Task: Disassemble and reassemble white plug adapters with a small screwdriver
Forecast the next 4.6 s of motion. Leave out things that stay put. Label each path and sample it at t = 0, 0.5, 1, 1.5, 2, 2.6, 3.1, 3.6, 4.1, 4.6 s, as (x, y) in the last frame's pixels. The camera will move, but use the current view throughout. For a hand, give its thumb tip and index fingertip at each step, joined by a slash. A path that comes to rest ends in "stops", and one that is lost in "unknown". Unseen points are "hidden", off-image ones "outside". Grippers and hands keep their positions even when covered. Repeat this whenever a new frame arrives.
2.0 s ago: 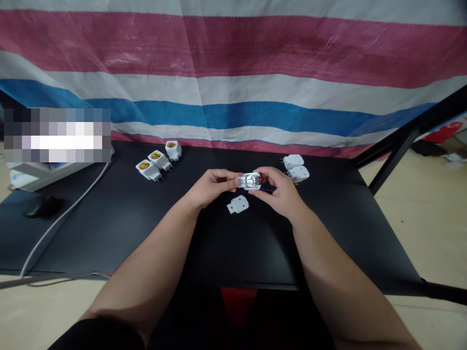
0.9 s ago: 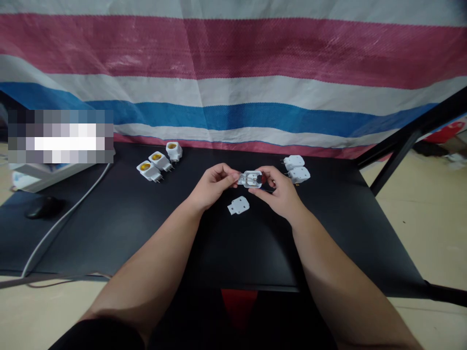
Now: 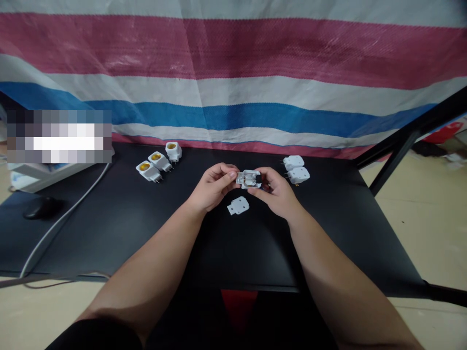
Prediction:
white plug adapter body: (250, 179) (251, 179) (249, 179) (249, 181) (250, 180) (250, 184) (252, 189) (248, 188) (245, 181) (237, 170)
small black switch piece: (258, 179) (260, 180) (258, 180) (257, 181) (258, 180) (258, 179) (258, 182) (253, 179) (248, 176) (237, 163)
left hand: (238, 174)/(234, 175) (239, 176)/(233, 173) (239, 177)/(232, 175) (241, 180)/(234, 178) (240, 180)/(231, 178) (242, 194)/(241, 183) (245, 200)/(249, 181) (247, 202)/(252, 177) (244, 190)/(245, 173) (241, 179)/(233, 165)
right hand: (247, 190)/(252, 175) (248, 190)/(254, 176) (248, 191)/(253, 176) (248, 191)/(252, 176) (248, 191)/(252, 176) (254, 193)/(249, 174) (258, 192)/(246, 176) (251, 187)/(248, 173) (264, 182)/(260, 176) (256, 181)/(265, 175)

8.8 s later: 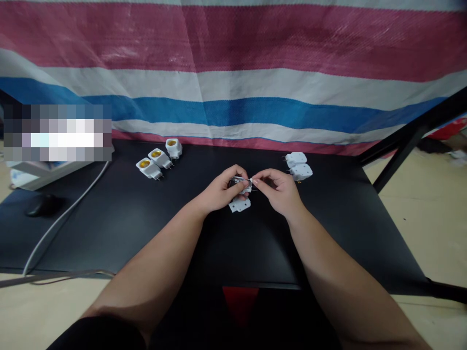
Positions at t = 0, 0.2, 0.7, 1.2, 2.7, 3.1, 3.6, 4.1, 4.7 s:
white plug adapter body: (243, 185) (243, 185) (243, 182) (242, 180) (248, 191) (248, 192) (248, 193) (250, 194) (252, 193)

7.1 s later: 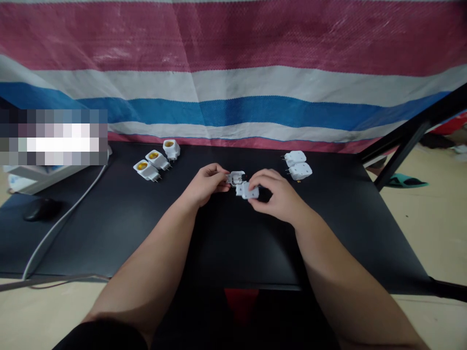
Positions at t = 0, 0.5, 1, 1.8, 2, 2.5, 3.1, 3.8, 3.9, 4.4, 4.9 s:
white plug adapter body: (236, 178) (241, 188) (243, 188) (309, 196) (316, 195) (252, 193) (248, 190) (241, 183) (241, 182) (248, 184) (248, 186)
white adapter cover plate: (247, 191) (243, 184) (244, 185) (312, 192) (318, 190) (253, 191) (251, 187) (258, 203) stops
left hand: (230, 178)/(226, 174) (237, 179)/(232, 180) (239, 183)/(234, 181) (242, 187)/(237, 188) (243, 190)/(240, 190) (253, 205)/(253, 187) (246, 200)/(246, 186) (241, 194)/(241, 179) (241, 193)/(242, 179) (246, 189)/(246, 179) (249, 192)/(246, 180)
right hand: (251, 199)/(248, 194) (248, 191)/(244, 186) (245, 193)/(244, 189) (308, 203)/(311, 196) (317, 201)/(323, 194) (256, 201)/(252, 188) (253, 197)/(249, 185) (260, 210)/(258, 193) (256, 200)/(256, 185) (258, 187)/(255, 181) (259, 190)/(254, 183)

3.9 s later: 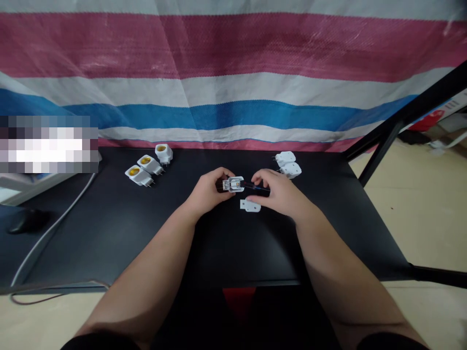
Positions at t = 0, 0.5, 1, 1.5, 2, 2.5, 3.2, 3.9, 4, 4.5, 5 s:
left hand: (235, 194)/(235, 181) (239, 191)/(239, 181) (242, 194)/(240, 182) (238, 196)/(242, 181) (238, 189)/(237, 178) (238, 189)/(239, 171) (241, 192)/(236, 174) (247, 194)/(241, 172) (246, 192)/(240, 171) (240, 186)/(237, 171) (242, 191)/(234, 179)
right hand: (249, 201)/(249, 186) (250, 188)/(247, 182) (252, 191)/(246, 185) (252, 190)/(244, 186) (250, 188)/(245, 184) (245, 185)/(247, 183) (250, 185)/(249, 188) (252, 182)/(250, 183) (257, 181)/(256, 182) (288, 192)/(290, 191) (245, 190)/(246, 190)

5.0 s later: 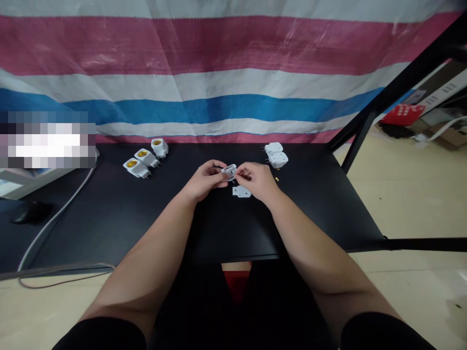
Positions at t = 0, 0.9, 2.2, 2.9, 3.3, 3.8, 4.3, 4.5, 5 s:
white adapter cover plate: (242, 192) (242, 192) (238, 172) (235, 194) stops
left hand: (232, 177)/(225, 167) (231, 178)/(229, 169) (226, 175)/(228, 169) (226, 166)/(218, 165) (230, 168)/(222, 167) (232, 170)/(226, 167) (233, 173)/(226, 169) (233, 174)/(227, 169) (228, 174)/(225, 170)
right hand: (235, 177)/(236, 176) (233, 175)/(244, 171) (241, 181)/(236, 167) (232, 187)/(237, 177) (239, 175)/(239, 169) (242, 173)/(240, 167) (241, 171)/(243, 160) (241, 170)/(243, 164) (239, 171)/(245, 170)

